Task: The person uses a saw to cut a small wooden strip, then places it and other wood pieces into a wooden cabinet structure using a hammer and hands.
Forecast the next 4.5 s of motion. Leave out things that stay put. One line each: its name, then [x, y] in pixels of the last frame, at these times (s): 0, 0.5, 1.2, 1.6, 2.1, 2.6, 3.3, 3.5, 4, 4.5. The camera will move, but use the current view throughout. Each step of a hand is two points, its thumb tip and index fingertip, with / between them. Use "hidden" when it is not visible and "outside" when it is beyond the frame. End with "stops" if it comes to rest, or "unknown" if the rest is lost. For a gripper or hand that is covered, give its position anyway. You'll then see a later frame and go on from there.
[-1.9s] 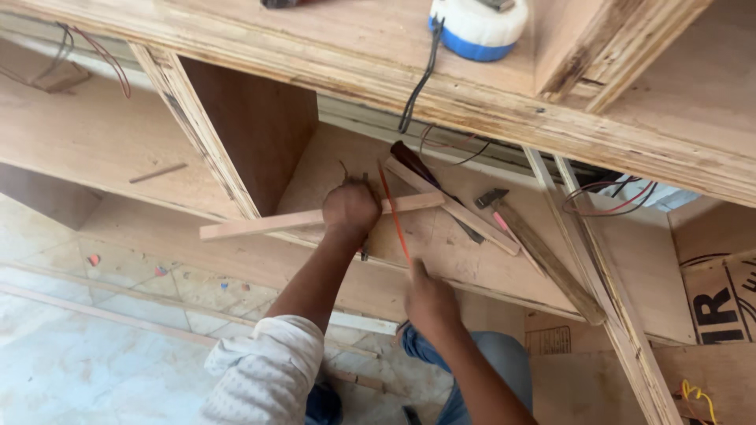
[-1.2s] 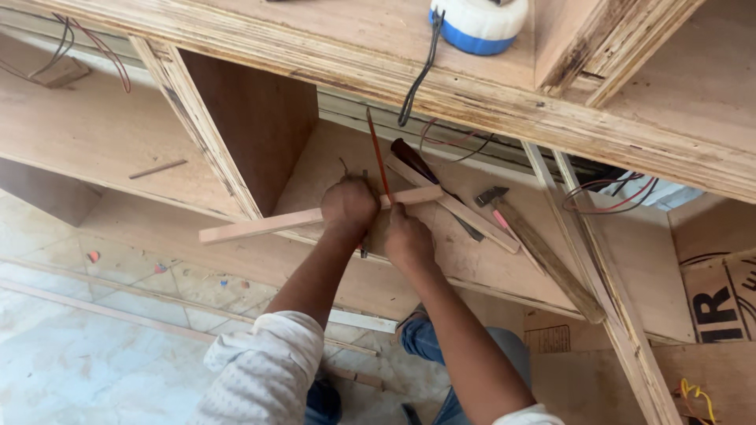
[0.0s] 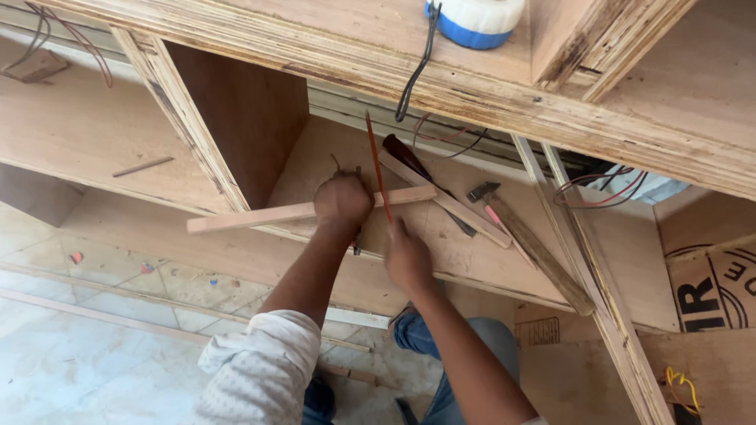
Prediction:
orange hacksaw blade: [378, 168] [374, 157] [387, 212] [373, 159] [374, 169] [383, 197] [372, 162] [387, 215] [392, 221] [373, 173]
right hand: [395, 252]/[398, 222] [394, 237]/[396, 217] [408, 284]/[411, 258] [393, 233]/[396, 212] [396, 244]/[399, 213] [401, 264]/[405, 241] [396, 236]/[392, 203] [406, 279]/[409, 252] [425, 302]/[419, 247] [400, 235]/[387, 188]

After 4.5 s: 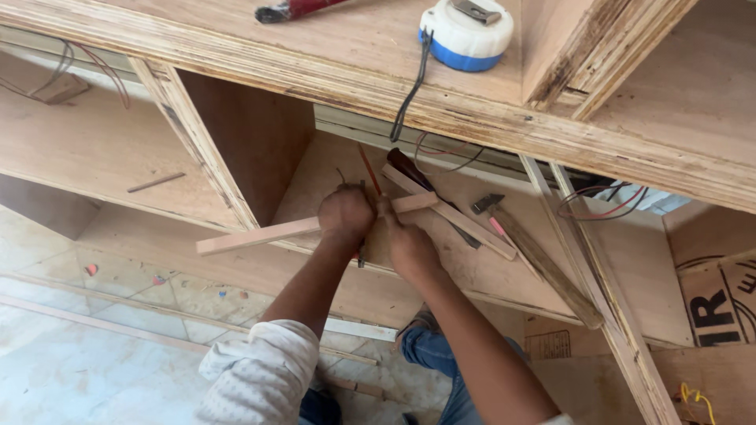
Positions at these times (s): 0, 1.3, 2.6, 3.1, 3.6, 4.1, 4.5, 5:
orange hacksaw blade: [374, 181] [389, 220] [392, 234] [403, 239] [389, 213] stops
left hand: [371, 197]/[358, 195] [362, 195]/[357, 193] [367, 194]/[360, 193] [369, 193]/[366, 191] [368, 191]/[364, 187] [373, 205]/[369, 192] [366, 200]/[356, 187] [358, 190]/[354, 193]
right hand: [402, 242]/[388, 196] [418, 295]/[405, 241] [415, 303]/[409, 252] [423, 312]/[421, 264] [410, 277]/[408, 232] [408, 272]/[404, 227] [408, 274]/[401, 228] [404, 278]/[404, 232]

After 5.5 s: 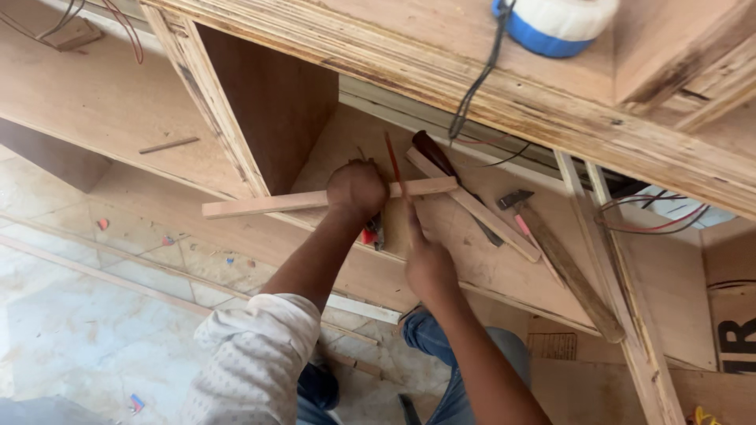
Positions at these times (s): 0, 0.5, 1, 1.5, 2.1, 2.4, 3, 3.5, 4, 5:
orange hacksaw blade: [399, 178] [393, 153] [391, 150] [391, 156] [403, 213] [414, 238] [402, 203] [396, 181] [402, 228] [391, 159]
right hand: [416, 256]/[414, 204] [414, 233]/[406, 182] [413, 226]/[404, 175] [411, 232]/[405, 178] [409, 295]/[422, 246] [430, 303]/[437, 289] [413, 263]/[419, 241] [412, 249]/[414, 237] [407, 306]/[407, 292] [402, 225]/[405, 209]

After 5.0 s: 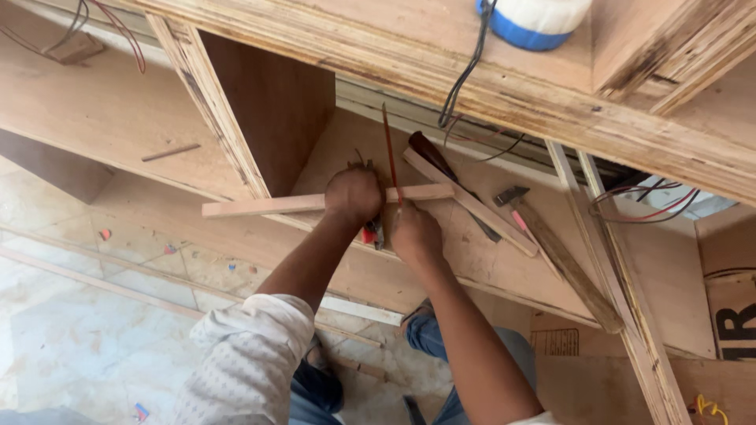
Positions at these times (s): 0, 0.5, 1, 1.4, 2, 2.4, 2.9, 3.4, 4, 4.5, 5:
orange hacksaw blade: [391, 159] [396, 177] [400, 200] [408, 237] [405, 235] [390, 183] [401, 192] [403, 195] [401, 180] stops
long wooden strip: [327, 202] [327, 202] [327, 202] [328, 203] [326, 201] [315, 184] [329, 197] stops
left hand: [373, 183]/[371, 186] [374, 184]/[370, 186] [374, 185]/[372, 188] [375, 187]/[373, 189] [375, 181]/[372, 184] [367, 167]/[361, 172] [379, 179]/[372, 180] [381, 187]/[377, 190] [382, 183]/[376, 189] stops
right hand: [403, 225]/[406, 209] [409, 246]/[415, 233] [412, 269]/[419, 253] [419, 299]/[425, 295] [412, 303]/[419, 293] [405, 263]/[412, 251] [411, 261]/[419, 251] [412, 263]/[420, 254] [412, 252]/[418, 239] [415, 245]/[419, 222] [412, 244]/[417, 226]

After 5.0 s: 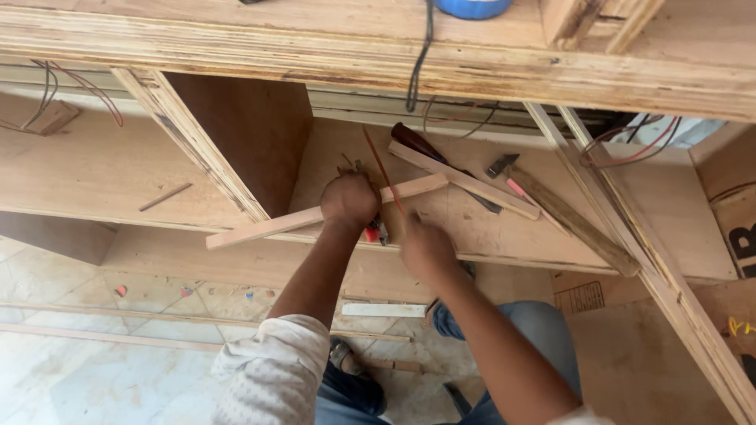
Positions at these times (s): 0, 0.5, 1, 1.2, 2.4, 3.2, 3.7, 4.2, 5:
orange hacksaw blade: [385, 175] [390, 190] [397, 204] [381, 155] [412, 235] [408, 232] [407, 227] [411, 235] [386, 172]
right hand: [412, 240]/[413, 221] [419, 261]/[419, 239] [423, 273]/[427, 247] [405, 220]/[407, 202] [438, 302]/[438, 278] [439, 317]/[434, 267] [440, 317]/[427, 263] [437, 311]/[436, 271] [415, 229]/[416, 215]

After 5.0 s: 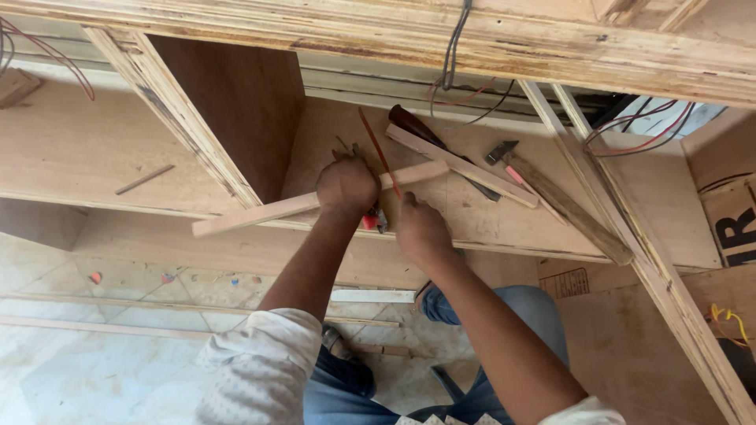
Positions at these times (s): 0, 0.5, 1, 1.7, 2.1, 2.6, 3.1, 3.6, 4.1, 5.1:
orange hacksaw blade: [382, 157] [389, 175] [380, 157] [397, 192] [402, 210] [403, 213] [403, 217] [402, 213] [412, 227] [383, 170]
left hand: [369, 171]/[363, 172] [364, 171]/[361, 174] [361, 166]/[358, 169] [360, 159]/[356, 167] [357, 157]/[353, 164] [359, 167]/[358, 173] [359, 166]/[357, 170] [358, 167]/[355, 173] [358, 161]/[353, 167] [357, 161]/[353, 168]
right hand: [412, 216]/[413, 201] [416, 239]/[419, 226] [415, 233]/[415, 216] [427, 252]/[427, 235] [427, 268]/[423, 249] [423, 264]/[423, 247] [428, 274]/[423, 249] [423, 266]/[423, 250] [440, 263]/[433, 285] [415, 238]/[417, 229]

